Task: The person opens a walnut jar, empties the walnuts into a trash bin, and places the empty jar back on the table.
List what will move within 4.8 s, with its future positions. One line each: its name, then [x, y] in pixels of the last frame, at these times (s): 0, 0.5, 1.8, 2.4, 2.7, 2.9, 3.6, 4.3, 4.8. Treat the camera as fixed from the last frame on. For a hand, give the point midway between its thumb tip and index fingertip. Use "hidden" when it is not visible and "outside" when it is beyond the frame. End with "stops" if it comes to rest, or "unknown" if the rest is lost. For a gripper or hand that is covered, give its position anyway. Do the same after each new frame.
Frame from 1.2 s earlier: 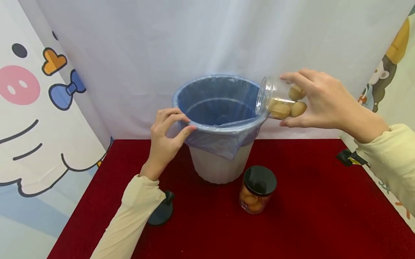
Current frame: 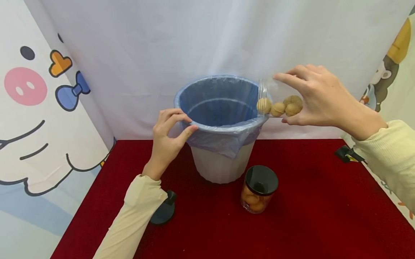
clear plastic jar: [282, 98] [278, 97] [273, 98] [261, 93] [255, 97] [255, 99] [267, 89] [254, 97] [256, 94]
right hand: [273, 100] [271, 97] [269, 97] [264, 88] [255, 93] [256, 94] [271, 82] [253, 93] [259, 88]

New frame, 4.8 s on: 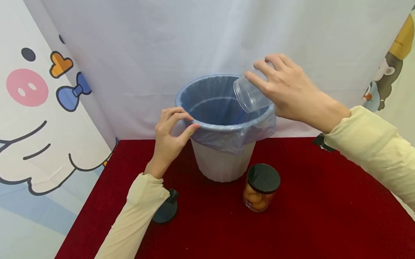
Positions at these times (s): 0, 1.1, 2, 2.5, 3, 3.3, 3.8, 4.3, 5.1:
clear plastic jar: [254, 92] [272, 102] [269, 123] [267, 131] [263, 142] [258, 150] [251, 161] [245, 170] [239, 178]
right hand: [256, 86] [270, 107] [266, 128] [262, 136] [258, 148] [253, 155] [246, 165] [241, 172] [234, 180]

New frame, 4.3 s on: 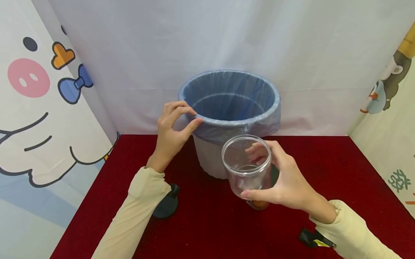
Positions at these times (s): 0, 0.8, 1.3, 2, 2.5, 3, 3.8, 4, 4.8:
clear plastic jar: [248, 167] [242, 176] [236, 181] [222, 186] [211, 192] [206, 194] [201, 197] [200, 198] [193, 201]
right hand: [244, 169] [237, 177] [231, 181] [220, 184] [211, 189] [206, 191] [201, 196] [200, 196] [192, 199]

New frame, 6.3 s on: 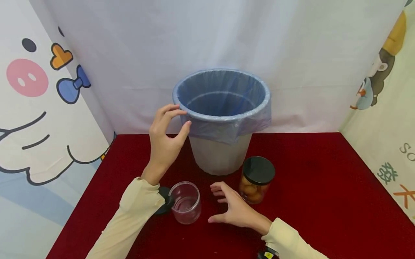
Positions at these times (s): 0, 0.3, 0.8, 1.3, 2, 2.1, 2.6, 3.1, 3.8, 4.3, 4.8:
left hand: [187, 119] [186, 124] [194, 137] [207, 147] [222, 158] [224, 159] [231, 166] [239, 174] [246, 176] [250, 174] [252, 175]
right hand: [207, 197] [215, 200] [235, 203] [253, 199] [268, 181] [268, 180] [270, 174] [267, 170] [251, 168] [243, 168] [242, 171]

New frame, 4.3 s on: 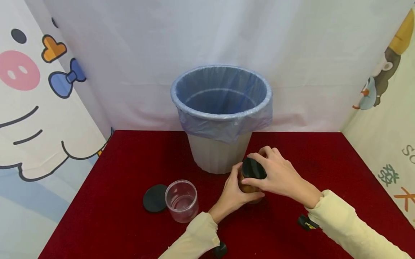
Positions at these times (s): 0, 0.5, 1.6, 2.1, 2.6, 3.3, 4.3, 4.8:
clear walnut jar with black lid: [252, 183] [251, 184] [253, 184] [255, 183] [255, 183] [254, 185] [265, 189] [264, 189]
black jar lid: [255, 169] [255, 170] [257, 171] [259, 170] [258, 170] [254, 170] [251, 184] [248, 182]
left hand: [249, 174] [251, 174] [250, 175] [248, 170] [248, 168] [252, 166] [255, 183] [249, 176]
right hand: [241, 168] [241, 171] [246, 171] [253, 168] [258, 169] [247, 178] [257, 187] [256, 186]

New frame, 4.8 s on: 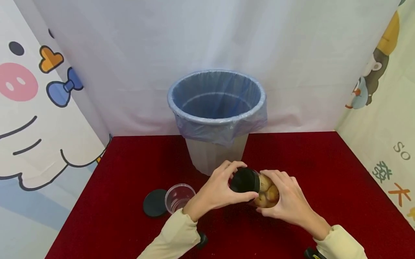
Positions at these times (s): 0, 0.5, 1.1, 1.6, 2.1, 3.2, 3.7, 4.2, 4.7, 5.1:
clear walnut jar with black lid: [261, 189] [261, 190] [261, 191] [261, 192] [261, 193] [260, 198] [259, 198] [260, 198] [263, 199] [264, 198]
black jar lid: [245, 183] [245, 187] [244, 190] [243, 188] [244, 190] [242, 195] [241, 194] [241, 196] stops
left hand: [246, 178] [241, 187] [242, 191] [244, 183] [240, 187] [241, 192] [240, 190] [239, 200] [244, 193] [243, 198]
right hand: [253, 187] [254, 188] [253, 189] [254, 190] [254, 191] [253, 194] [252, 195] [252, 195] [255, 195] [256, 195]

